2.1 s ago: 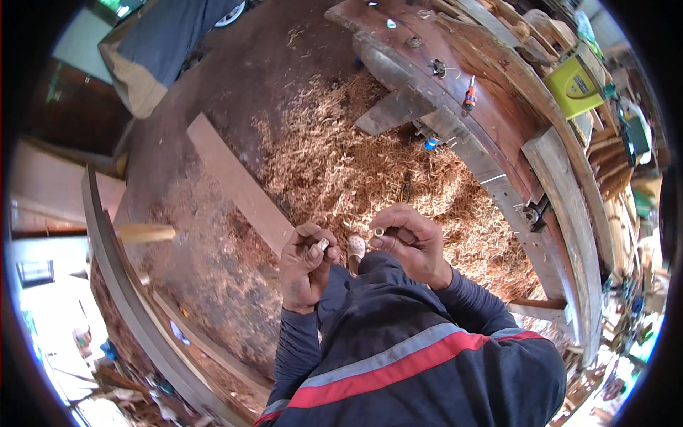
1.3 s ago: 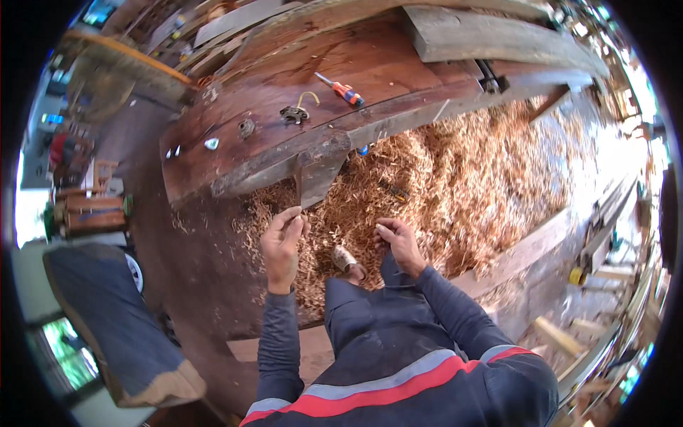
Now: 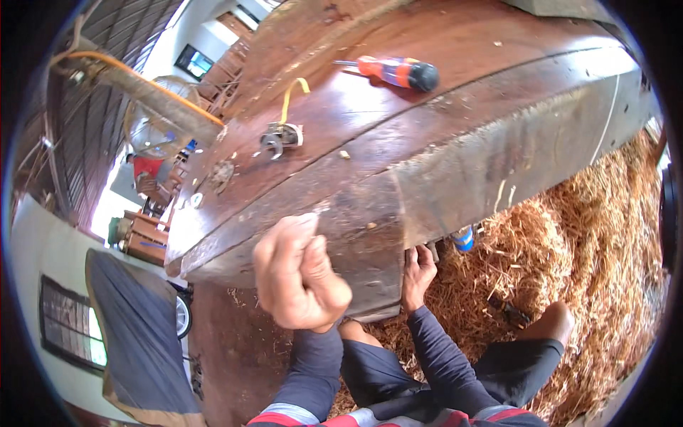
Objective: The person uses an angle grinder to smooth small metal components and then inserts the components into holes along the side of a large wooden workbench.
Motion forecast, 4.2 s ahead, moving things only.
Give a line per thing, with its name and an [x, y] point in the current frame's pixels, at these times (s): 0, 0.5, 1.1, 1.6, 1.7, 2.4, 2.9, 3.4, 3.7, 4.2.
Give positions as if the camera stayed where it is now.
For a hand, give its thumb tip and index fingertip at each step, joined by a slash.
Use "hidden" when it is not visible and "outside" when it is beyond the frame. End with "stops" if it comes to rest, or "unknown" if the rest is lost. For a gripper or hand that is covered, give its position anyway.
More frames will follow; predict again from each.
small brass bushing: [404, 241] [403, 230] stops
small brass bushing: [273, 213] [277, 208] [271, 216] [268, 212] [275, 208] [269, 216] [386, 246] [427, 255] [429, 236] [425, 232]
left hand: [306, 236]/[298, 216] [279, 212]/[266, 189] [271, 221]/[258, 197] [268, 217]/[254, 193] [275, 212]/[262, 190] [269, 221]/[256, 198] [383, 318]/[377, 310] [422, 271]/[419, 246] [422, 256]/[423, 232] [414, 243]/[411, 235]
right hand: [411, 244]/[411, 240] [402, 236]/[406, 232] [399, 234]/[400, 241] [395, 238]/[400, 237] [396, 235]/[401, 236] [398, 229]/[394, 240] [430, 285]/[422, 284] [434, 257]/[430, 258] [436, 234]/[433, 235] [431, 224]/[432, 226]

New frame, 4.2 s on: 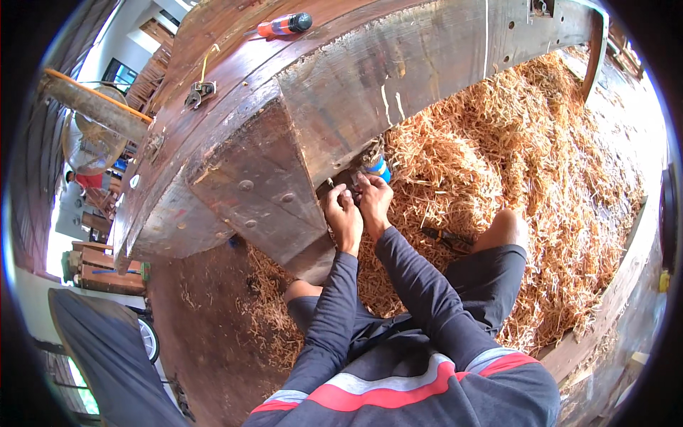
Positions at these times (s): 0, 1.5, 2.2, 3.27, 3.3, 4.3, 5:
left hand: [346, 192]/[341, 185] [349, 170]/[348, 168] [356, 191]/[357, 181] [262, 230]/[273, 221] [254, 233]/[265, 224] [260, 227]/[266, 217] [258, 229]/[263, 218]

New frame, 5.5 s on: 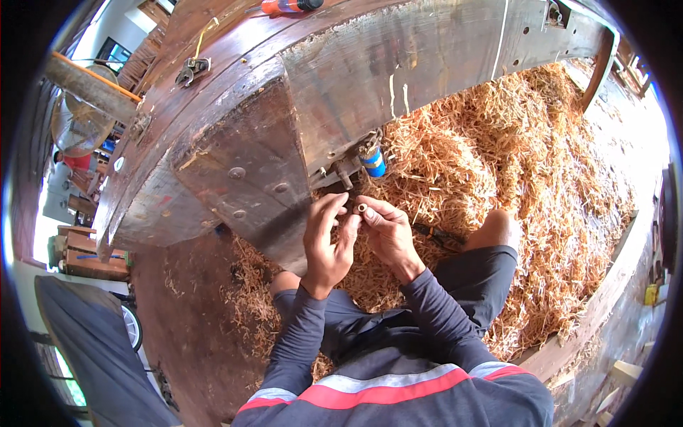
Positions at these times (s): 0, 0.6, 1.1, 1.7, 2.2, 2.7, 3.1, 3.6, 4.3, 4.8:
small brass bushing: [362, 208] [372, 206] [359, 202] [349, 175] [352, 174] hidden hidden hidden hidden hidden
left hand: [353, 216]/[347, 199] [366, 207]/[368, 201] [349, 205]/[360, 197] [254, 198]/[257, 188] [266, 202]/[271, 194] [264, 203]/[270, 194] [261, 205]/[266, 196] [261, 206]/[271, 194] [266, 205]/[273, 195] [372, 224]/[371, 213]
right hand: [369, 211]/[361, 198] [381, 206]/[375, 203] [360, 209]/[361, 196] [354, 169]/[352, 173] [354, 167]/[354, 172] [353, 162]/[350, 163] [347, 163]/[351, 163] [348, 159]/[345, 161] [363, 167]/[360, 169] [436, 243]/[442, 228]

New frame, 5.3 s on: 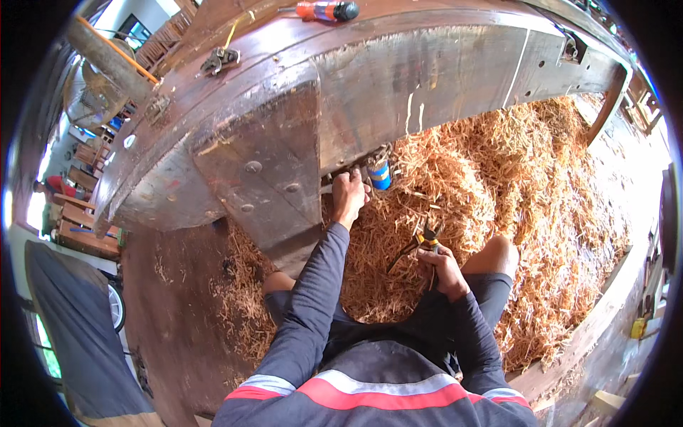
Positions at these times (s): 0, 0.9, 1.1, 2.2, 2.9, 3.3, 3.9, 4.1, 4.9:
pliers with black and yellow handles: [425, 241] [415, 244] [428, 239] hidden hidden [442, 246] [442, 246] hidden hidden
metal switch plate with yellow wire: [220, 61] [220, 61] [220, 61] [246, 32] [366, 202] [359, 192] [354, 183] stops
left hand: [358, 167]/[362, 179] [364, 168]/[368, 178] [364, 167]/[365, 179] [212, 62]/[214, 51] [361, 210]/[349, 198] [348, 204]/[338, 195] [339, 194]/[332, 188] stops
right hand: [421, 250]/[420, 250] [418, 251]/[424, 256] [426, 245]/[430, 248] [220, 51]/[237, 37] [377, 206]/[377, 194] [374, 195]/[375, 184] [370, 188]/[375, 182] stops

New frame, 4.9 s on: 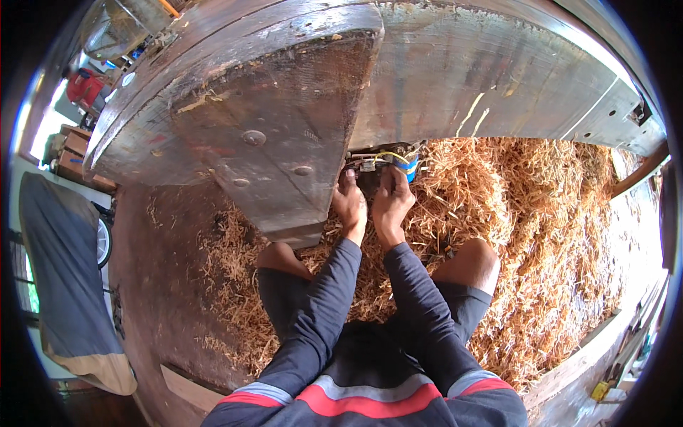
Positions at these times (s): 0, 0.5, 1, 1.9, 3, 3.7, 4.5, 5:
metal switch plate with yellow wire: [367, 163] [374, 165] [369, 164] [356, 166] [362, 165] [369, 160] [385, 161] [388, 167]
left hand: [351, 173]/[345, 163] [352, 171]/[350, 165] [353, 169]/[354, 164] [344, 165]/[352, 160] [344, 163]/[353, 161] [353, 165]/[354, 170] [367, 162]/[368, 158] [369, 168]/[367, 166]
right hand: [390, 172]/[393, 169] [388, 171]/[394, 170] [383, 172]/[392, 168] [379, 168]/[374, 168] [377, 163]/[373, 166] [383, 162]/[378, 165] [392, 164]/[387, 161] [393, 168]/[388, 163]

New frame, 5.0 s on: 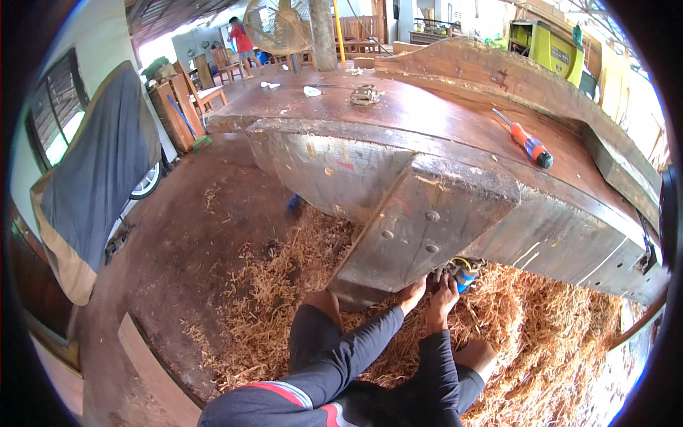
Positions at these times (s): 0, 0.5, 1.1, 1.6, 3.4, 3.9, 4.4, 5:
metal switch plate with yellow wire: [440, 273] hidden hidden hidden hidden hidden hidden [459, 262]
round metal spring mechanism: [366, 96] [366, 96] [368, 96] [398, 59] [421, 91] stops
left hand: [426, 269]/[423, 266] [314, 208]/[329, 199] [314, 81]/[314, 82] [306, 84]/[305, 83] [312, 92]/[315, 90] [319, 94]/[327, 89] [319, 89]/[322, 85] [264, 142]/[272, 124]
right hand: [446, 275]/[443, 270] [480, 337]/[478, 335] [357, 81]/[369, 58] [382, 61]/[393, 62] [349, 86]/[352, 81] [325, 99]/[330, 97] [349, 47]/[351, 38] [463, 307]/[467, 304]

